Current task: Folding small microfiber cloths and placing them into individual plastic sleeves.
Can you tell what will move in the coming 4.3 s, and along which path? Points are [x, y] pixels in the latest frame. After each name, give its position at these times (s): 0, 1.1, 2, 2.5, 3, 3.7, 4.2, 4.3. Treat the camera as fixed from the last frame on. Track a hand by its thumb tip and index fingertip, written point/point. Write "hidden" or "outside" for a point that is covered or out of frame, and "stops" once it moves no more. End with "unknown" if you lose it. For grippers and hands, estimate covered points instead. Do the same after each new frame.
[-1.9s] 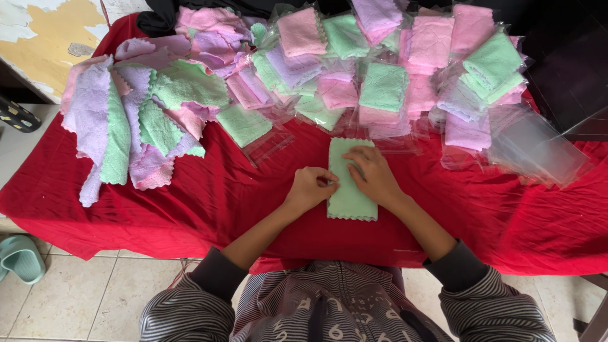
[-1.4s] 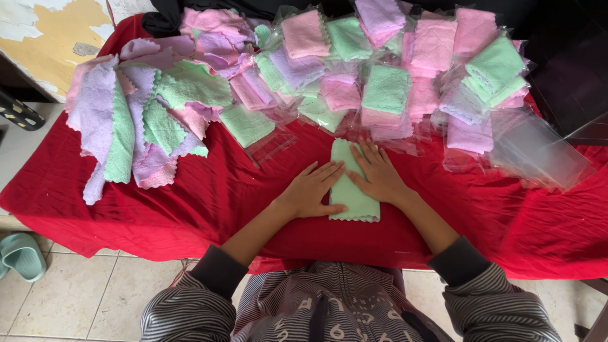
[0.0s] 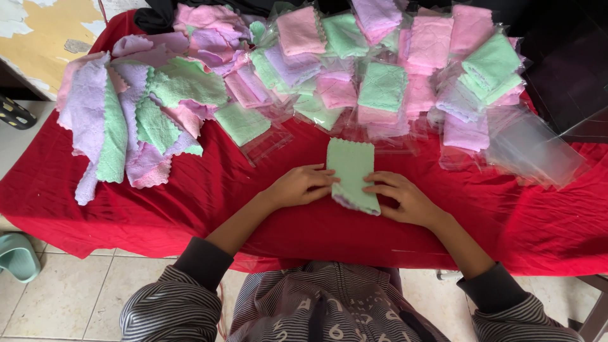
mint green microfiber cloth: [352, 176] [346, 164] [350, 176] [348, 181] stops
clear plastic sleeve: hidden hidden hidden hidden [533, 145] [447, 127] [364, 121] [373, 120]
left hand: [333, 191]/[341, 186] [345, 186]/[354, 168] [336, 167]/[330, 148] [343, 187]/[349, 165] [350, 198]/[354, 166] [357, 184]/[357, 157] [343, 144]/[343, 137] [346, 147]/[346, 139]
right hand: [372, 207]/[362, 190] [345, 183]/[342, 155] [367, 164]/[372, 149] [354, 192]/[351, 166] [519, 153]/[532, 139] [455, 132]/[449, 138] [393, 136]/[383, 133] [396, 135]/[394, 139]

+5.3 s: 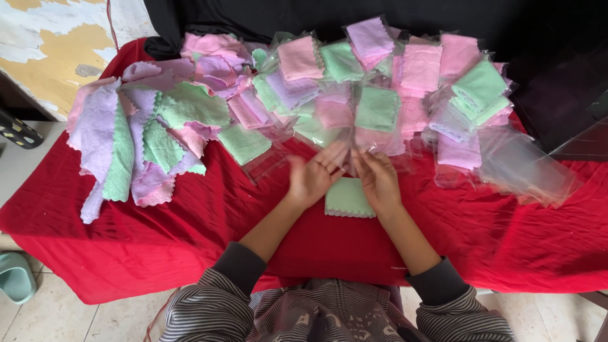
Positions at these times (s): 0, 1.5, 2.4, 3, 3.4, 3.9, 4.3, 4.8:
mint green microfiber cloth: [350, 198] [372, 185] [363, 188] [364, 187] [350, 163] [351, 164] [352, 158] [344, 151]
clear plastic sleeve: [348, 141] [332, 154] [353, 163] [350, 168] [335, 150] [336, 149] [342, 150] [342, 151]
left hand: [282, 157]/[337, 141] [335, 157]/[336, 149] [347, 184]/[346, 176] [355, 187]/[356, 164] [335, 167]/[332, 149] [344, 176]/[343, 164] [355, 179]/[353, 159] [355, 185]/[354, 166]
right hand: [366, 155]/[371, 159] [370, 171]/[373, 167] [365, 170]/[372, 169] [375, 166]/[379, 159] [373, 169]/[363, 161] [368, 170]/[367, 162] [368, 173]/[369, 167] [369, 178]/[363, 169]

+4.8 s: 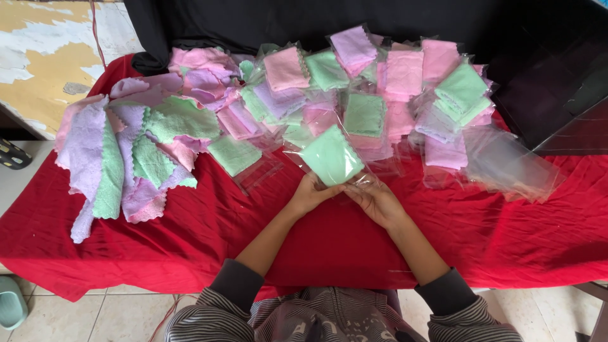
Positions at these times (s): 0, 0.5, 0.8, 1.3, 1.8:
mint green microfiber cloth: [332, 157] [309, 142] [277, 128] [233, 138] [234, 147]
clear plastic sleeve: [331, 156] [314, 147] [282, 133] [240, 149] [241, 156]
left hand: [344, 189]/[343, 171] [330, 170]/[328, 161] [294, 156]/[279, 140] [246, 156]/[218, 145] [318, 196]/[306, 169]
right hand: [358, 182]/[352, 173] [367, 185]/[357, 159] [378, 181]/[375, 161] [378, 176]/[372, 165] [358, 198]/[369, 179]

